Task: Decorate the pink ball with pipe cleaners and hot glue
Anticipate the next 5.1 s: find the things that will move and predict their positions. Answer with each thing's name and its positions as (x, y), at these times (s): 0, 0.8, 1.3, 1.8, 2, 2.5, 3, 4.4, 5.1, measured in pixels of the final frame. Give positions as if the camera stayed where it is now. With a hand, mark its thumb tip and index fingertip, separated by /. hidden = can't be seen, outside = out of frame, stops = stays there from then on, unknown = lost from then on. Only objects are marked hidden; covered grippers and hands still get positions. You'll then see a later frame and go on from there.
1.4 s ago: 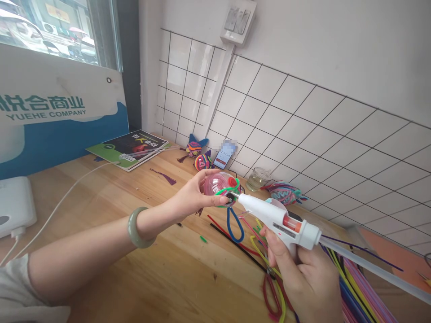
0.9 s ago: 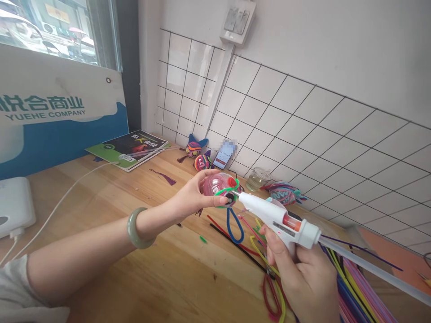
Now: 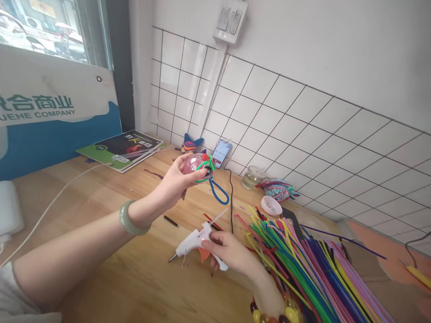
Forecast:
pink decorated ball: (197, 167) (211, 184) (222, 201) (224, 204) (224, 204) (222, 205) (221, 204) (223, 211) (223, 214)
pink pipe cleaner: hidden (263, 239) (249, 232) (249, 237) (249, 237) (245, 232) (245, 243) (250, 236) (251, 240)
left hand: (207, 170)/(198, 155) (220, 190)/(210, 171) (230, 215)/(223, 184) (232, 219)/(226, 186) (230, 212)/(226, 186) (227, 209)/(224, 189) (225, 209)/(223, 188) (234, 228)/(228, 195) (235, 232)/(231, 200)
right hand: (204, 240)/(205, 251) (261, 211)/(259, 210) (247, 228)/(239, 210) (246, 231)/(237, 208) (246, 230)/(237, 208) (241, 232)/(233, 213) (239, 230)/(230, 214) (242, 226)/(238, 228) (243, 231)/(238, 235)

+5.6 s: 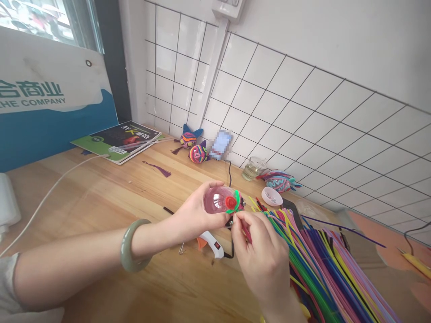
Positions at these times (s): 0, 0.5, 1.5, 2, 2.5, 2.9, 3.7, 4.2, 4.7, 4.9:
pink pipe cleaner: (246, 233) (233, 210) (233, 207) (246, 229) (231, 210) (236, 215) (236, 218) (230, 209) (236, 219) (238, 223)
left hand: (236, 218)/(225, 186) (230, 207)/(224, 183) (228, 194)/(224, 185) (228, 194)/(222, 187) (226, 192)/(223, 189) (229, 200)/(223, 193) (227, 199)/(222, 193) (226, 197)/(220, 192) (226, 192)/(224, 193) (226, 190)/(224, 194)
right hand: (240, 220)/(235, 219) (241, 226)/(232, 211) (239, 224)/(231, 208) (237, 221)/(230, 211) (236, 223)/(229, 210) (243, 220)/(233, 212) (243, 222)/(231, 212) (234, 223)/(223, 208) (236, 222)/(225, 211) (235, 222)/(226, 212)

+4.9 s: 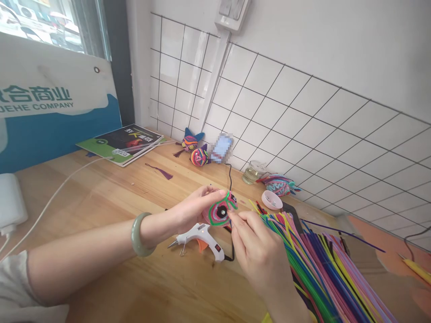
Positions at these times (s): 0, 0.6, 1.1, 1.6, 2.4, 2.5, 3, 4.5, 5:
pink decorated ball: (220, 208) (216, 202) (206, 184) (213, 184) (226, 219) (227, 220) (225, 217) (211, 195) (208, 192)
pink pipe cleaner: (239, 225) (246, 237) (245, 211) (245, 234) (222, 279) (224, 280) (224, 280) (257, 234) (258, 216)
left hand: (227, 192)/(225, 196) (226, 195)/(218, 191) (213, 174)/(212, 175) (215, 178)/(215, 171) (226, 226)/(235, 202) (227, 228)/(235, 204) (228, 230)/(234, 203) (217, 182)/(222, 188) (213, 176)/(218, 185)
right hand: (236, 224)/(227, 213) (255, 225)/(245, 209) (228, 237)/(212, 236) (206, 241)/(194, 238) (247, 218)/(249, 212) (239, 221)/(241, 215) (232, 222)/(236, 214) (234, 217)/(234, 219) (212, 243)/(213, 238)

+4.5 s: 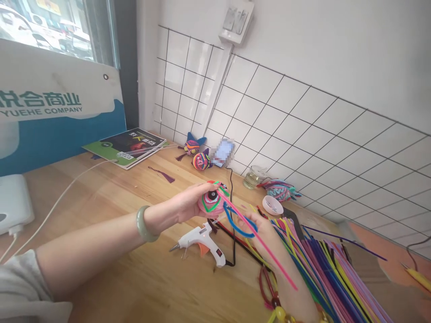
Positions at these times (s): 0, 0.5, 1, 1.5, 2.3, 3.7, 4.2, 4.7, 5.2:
pink decorated ball: (213, 199) (210, 196) (205, 185) (200, 174) (201, 176) (212, 194) (211, 194) (211, 194) (211, 189)
pink pipe cleaner: (259, 239) (259, 221) (250, 194) (247, 178) (247, 178) (279, 217) (265, 221) (258, 217) (228, 240)
red-handled scissors: (268, 282) (268, 282) (268, 282) (268, 282) (286, 264) (211, 216) (207, 215) (210, 217) (283, 240)
left hand: (220, 186)/(224, 193) (216, 180)/(220, 190) (207, 171)/(211, 178) (201, 161)/(205, 162) (202, 163)/(207, 165) (217, 183)/(211, 182) (215, 183)/(210, 183) (215, 182)/(210, 183) (212, 175)/(212, 179)
right hand: (235, 221)/(235, 224) (213, 247)/(214, 242) (239, 237)/(232, 240) (270, 255)/(266, 251) (273, 271)/(270, 256) (220, 220)/(222, 209) (221, 219)/(223, 209) (221, 219)/(222, 210) (281, 243)/(283, 236)

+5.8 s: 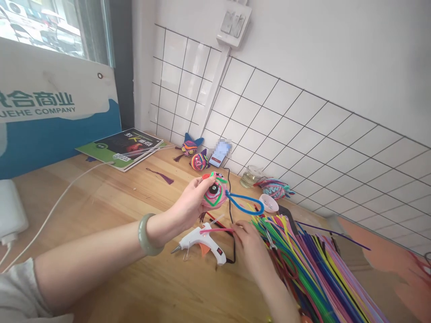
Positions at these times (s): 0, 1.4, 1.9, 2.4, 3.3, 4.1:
pink decorated ball: (214, 190) (217, 192) (209, 183) (212, 194) (219, 204) (218, 204)
white hot glue gun: (201, 239) (201, 239) (215, 237) (257, 234) (256, 228) (258, 229)
left hand: (216, 177)/(216, 183) (217, 177)/(225, 185) (211, 168)/(219, 173) (217, 180)/(215, 184) (225, 192)/(219, 193) (225, 192)/(219, 192)
right hand: (237, 232)/(230, 229) (227, 233)/(224, 236) (217, 244)/(214, 242) (249, 242)/(244, 258) (250, 236)/(245, 250) (252, 235)/(247, 246)

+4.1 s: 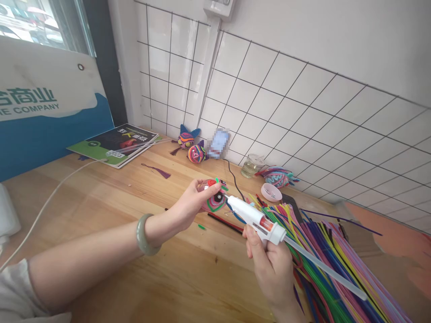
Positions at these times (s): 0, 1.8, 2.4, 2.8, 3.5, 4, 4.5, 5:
pink decorated ball: (214, 196) (215, 197) (214, 196) (213, 195) (205, 179) (215, 195) (221, 209) (224, 215)
white hot glue gun: (255, 221) (255, 222) (256, 221) (259, 223) (224, 240) (213, 240) stops
left hand: (220, 183)/(216, 184) (222, 183)/(216, 186) (221, 183)/(217, 186) (220, 181)/(217, 184) (212, 166)/(210, 173) (224, 184)/(215, 182) (233, 203)/(223, 195) (232, 197)/(227, 201)
right hand: (249, 228)/(246, 239) (249, 230)/(246, 241) (249, 229)/(245, 241) (251, 230)/(247, 237) (227, 243)/(224, 252) (229, 240)/(227, 244) (232, 235)/(231, 214) (233, 236)/(232, 217)

